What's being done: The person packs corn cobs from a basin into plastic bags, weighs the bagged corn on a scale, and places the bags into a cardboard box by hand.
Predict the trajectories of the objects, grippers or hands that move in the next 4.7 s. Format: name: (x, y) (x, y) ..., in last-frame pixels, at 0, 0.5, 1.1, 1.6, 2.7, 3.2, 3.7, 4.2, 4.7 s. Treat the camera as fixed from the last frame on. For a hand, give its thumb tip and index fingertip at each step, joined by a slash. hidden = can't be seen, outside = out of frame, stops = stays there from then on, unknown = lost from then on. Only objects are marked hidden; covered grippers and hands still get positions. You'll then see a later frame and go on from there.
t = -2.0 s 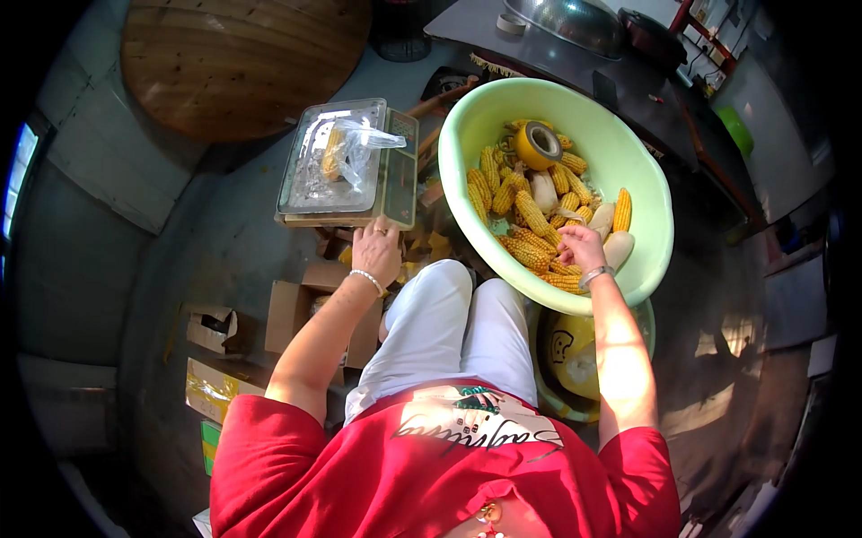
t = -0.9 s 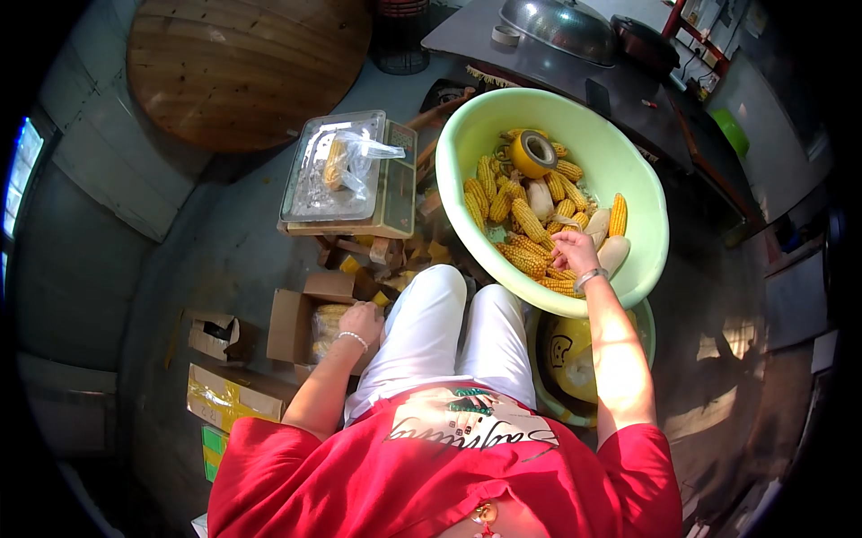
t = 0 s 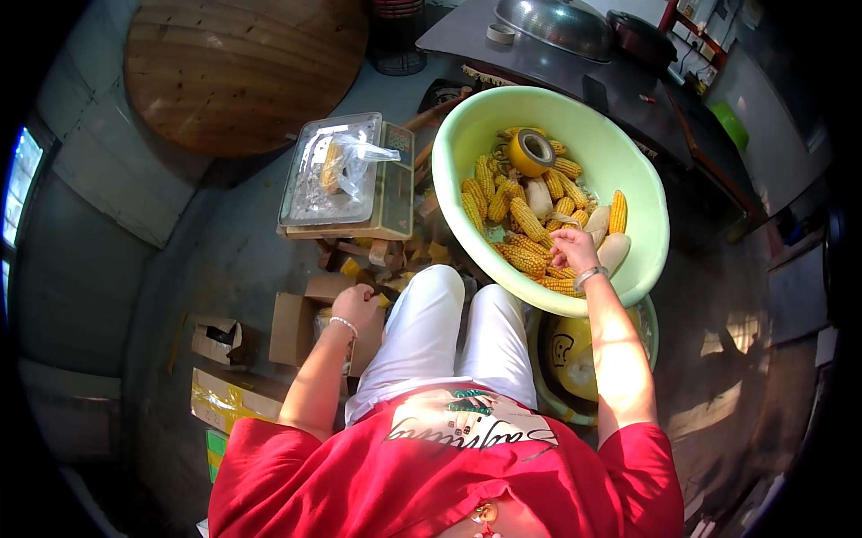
clear plastic bag of corn: (339, 165) (339, 165) (339, 165) (343, 162) (482, 127) (529, 251) (532, 255) (535, 268) (535, 269)
left hand: (377, 298)/(371, 293) (367, 223)/(344, 203) (363, 179)/(356, 160) (392, 169)/(386, 139) (499, 57)/(491, 55) (548, 217)/(538, 214) (534, 218)/(535, 212) (564, 237)/(567, 224) (543, 249)/(548, 244)
right hand: (556, 238)/(550, 237) (556, 238)/(551, 235) (555, 239)/(550, 236) (555, 240)/(551, 238) (567, 230)/(562, 226) (550, 239)/(552, 212) (553, 231)/(545, 238) (542, 246)/(540, 254) (554, 239)/(545, 244)

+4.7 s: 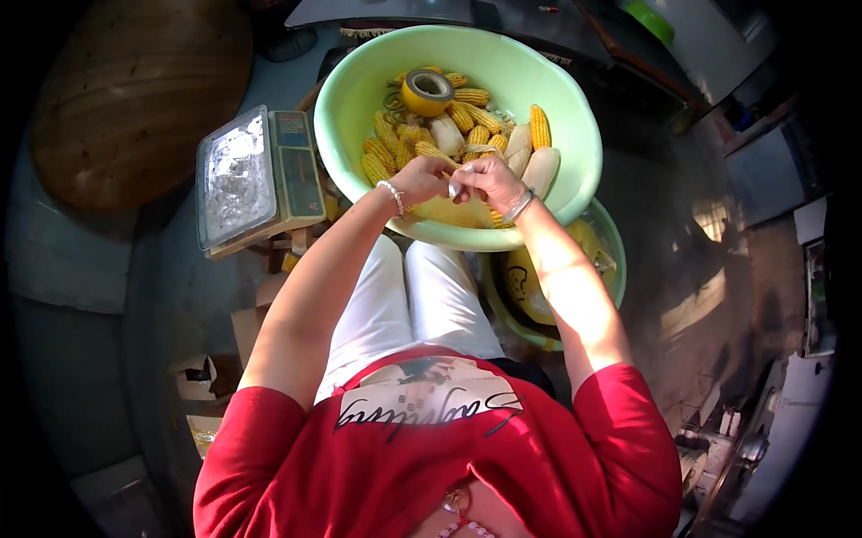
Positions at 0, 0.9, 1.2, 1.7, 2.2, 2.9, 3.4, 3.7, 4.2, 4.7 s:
clear plastic bag of corn: (448, 211) (444, 207) (449, 204) (449, 208) (455, 210) (321, 173) (249, 307) (263, 340) (280, 332) (289, 341)
left hand: (452, 188)/(457, 180) (428, 178)/(426, 177) (418, 189)/(416, 187) (445, 180)/(437, 169) (457, 200)/(443, 199) (298, 120)/(305, 151) (226, 297)/(237, 308) (249, 333)/(254, 333) (274, 337)/(276, 334) (288, 351)/(293, 351)
right hand: (457, 174)/(450, 182) (445, 180)/(444, 174) (454, 168)/(453, 165) (447, 183)/(446, 184) (474, 149)/(472, 158) (473, 150)/(472, 157) (442, 190)/(440, 188) (407, 241)/(399, 203) stops

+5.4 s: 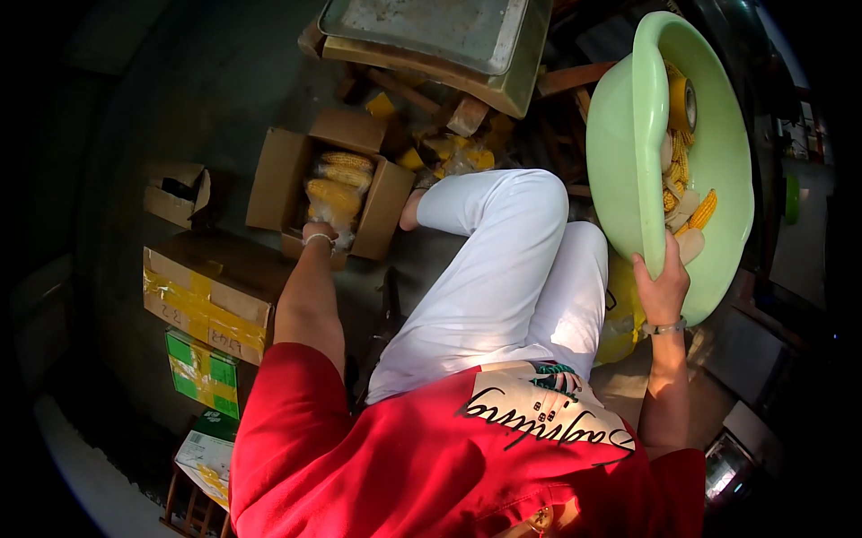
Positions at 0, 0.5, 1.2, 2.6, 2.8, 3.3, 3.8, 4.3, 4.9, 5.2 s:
left hand: (326, 223)/(327, 225) (337, 239)/(336, 218) (330, 211)/(330, 211) (357, 248)/(338, 243) (353, 244)/(336, 241) (347, 249)/(335, 244) (335, 249)/(323, 240) (398, 199)/(396, 195) (710, 234)/(704, 220) (703, 220)/(701, 208)

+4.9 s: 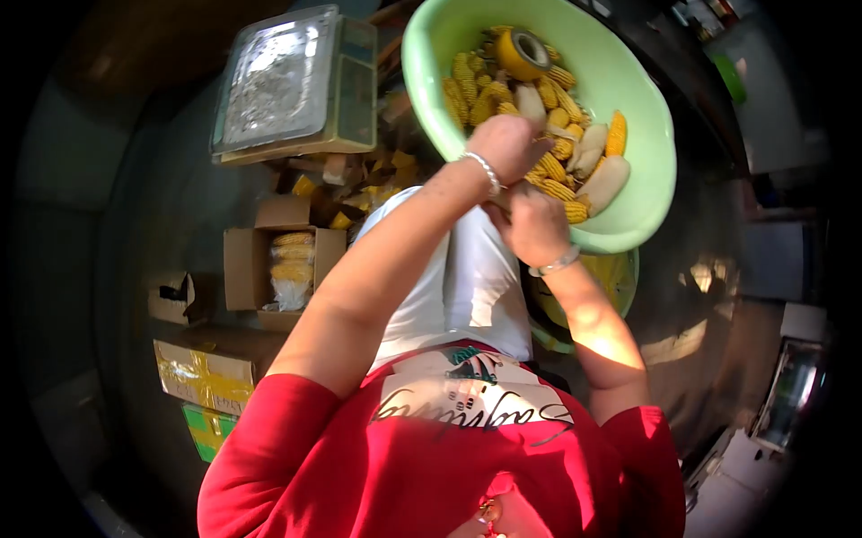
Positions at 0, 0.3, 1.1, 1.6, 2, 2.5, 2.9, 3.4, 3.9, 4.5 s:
thin clear plastic bag: hidden hidden (566, 293) (572, 295) (606, 292) (625, 270) (576, 237) (544, 235) (565, 238) (572, 247)
left hand: (548, 139)/(538, 131) (536, 132)/(530, 124) (534, 132)/(527, 123) (535, 133)/(530, 127) (535, 134)/(530, 127) (611, 276)/(614, 199) (540, 211)/(548, 211) (529, 206)/(535, 216) (565, 232)/(526, 172) (550, 262)/(553, 179)
right hand: (491, 208)/(505, 194) (560, 206)/(558, 190) (577, 305)/(570, 296) (586, 290)/(590, 283) (625, 273)/(621, 273) (651, 238)/(641, 231) (619, 215)/(611, 207) (564, 264)/(589, 225) (586, 222)/(584, 215) (610, 216)/(609, 215)

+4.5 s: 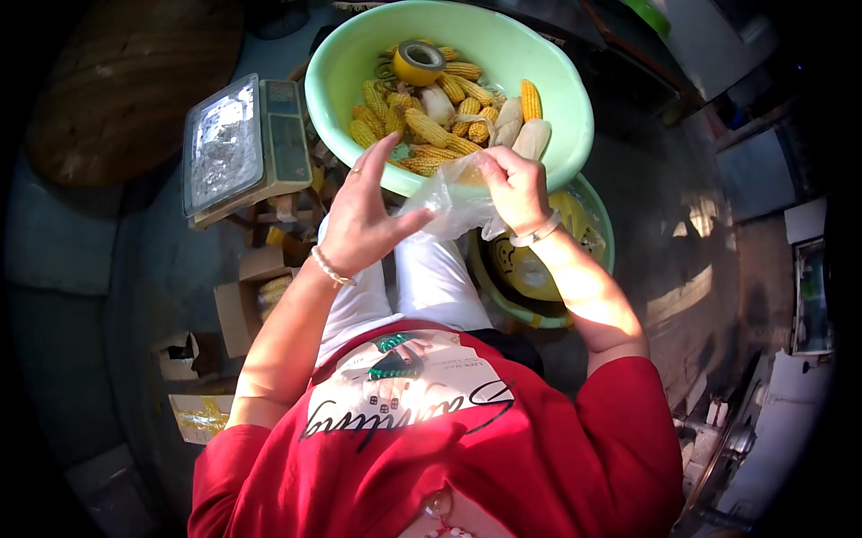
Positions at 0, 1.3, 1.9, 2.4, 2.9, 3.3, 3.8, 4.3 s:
thin clear plastic bag: (454, 198) (406, 201) (435, 150) (454, 152) (434, 120) (435, 121) (413, 107) (438, 141)
left hand: (425, 213)/(398, 145) (396, 187)/(394, 179) (383, 123)/(391, 129) (422, 141)/(416, 143) (392, 102)/(389, 108) (399, 109)/(394, 108) (374, 98)/(378, 98) (412, 143)/(401, 146)
right hand: (478, 159)/(480, 159) (422, 210)/(420, 199) (472, 175)/(465, 157) (489, 128)/(480, 126) (494, 192)/(483, 179) (481, 192)/(469, 176) (482, 174)/(478, 171) (450, 154)/(452, 149)

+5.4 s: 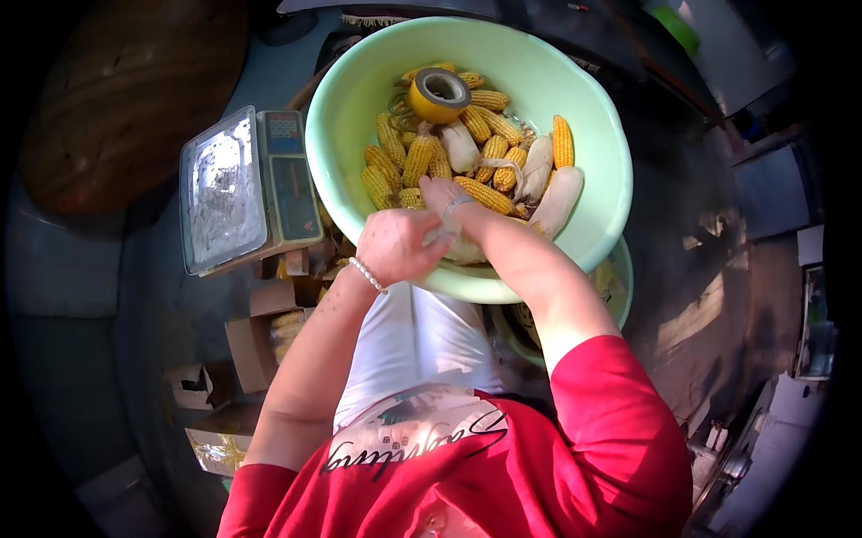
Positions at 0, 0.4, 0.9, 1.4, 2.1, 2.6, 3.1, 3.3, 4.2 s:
thin clear plastic bag: (461, 246) (461, 242) (452, 245) (451, 245) (439, 200) (441, 181) stops
long yellow corn cob with stalk: (434, 190) (502, 154) (490, 210) (463, 223) (427, 204) stops
short yellow corn cob: hidden hidden hidden hidden (506, 229) (506, 229) (500, 225) (510, 194) (512, 157)
left hand: (444, 236)/(428, 236) (436, 219)/(421, 227) (433, 199)/(418, 221) (431, 197)/(419, 211) (420, 189)/(410, 200) (409, 185)/(404, 186) (415, 190)/(409, 191) stops
right hand: (427, 208)/(429, 187) (500, 175)/(475, 148) (497, 236)/(469, 202) (457, 243)/(445, 223) (437, 189)/(427, 172) (485, 184)/(478, 190) (509, 234)/(511, 219) (509, 202)/(516, 186) (516, 146)/(514, 142)

